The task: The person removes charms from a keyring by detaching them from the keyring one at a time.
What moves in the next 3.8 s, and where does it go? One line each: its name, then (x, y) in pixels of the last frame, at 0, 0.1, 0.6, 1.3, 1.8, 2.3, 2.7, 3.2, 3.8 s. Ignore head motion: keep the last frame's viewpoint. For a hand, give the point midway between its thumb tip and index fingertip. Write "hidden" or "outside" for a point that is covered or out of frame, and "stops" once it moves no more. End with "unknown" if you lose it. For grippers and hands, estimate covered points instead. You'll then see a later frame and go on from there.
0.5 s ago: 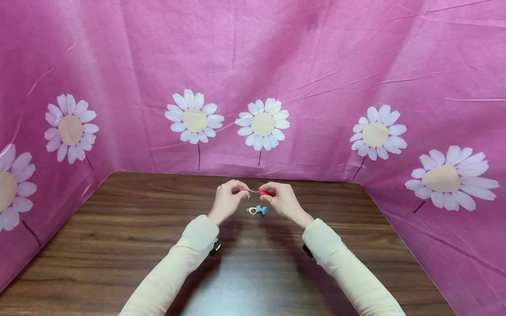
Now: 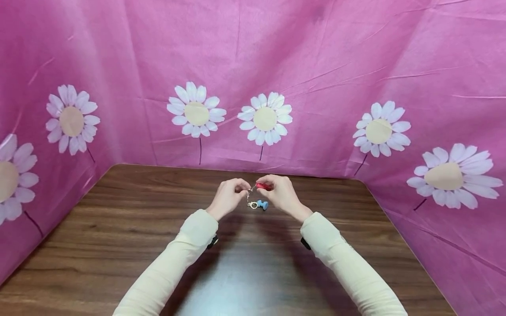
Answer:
metal keyring with short chain: (250, 190) (251, 190) (251, 188) (251, 189) (247, 186) (251, 186) (241, 181) (241, 186) (242, 199)
red charm: (261, 186) (260, 186) (264, 188) (263, 191) (261, 189) (266, 190) (269, 191) (275, 191) (272, 197)
left hand: (253, 192) (254, 193) (254, 190) (254, 190) (251, 186) (255, 186) (246, 181) (246, 186) (247, 198)
right hand: (262, 187) (261, 187) (265, 190) (267, 194) (264, 193) (268, 192) (272, 195) (279, 195) (276, 200)

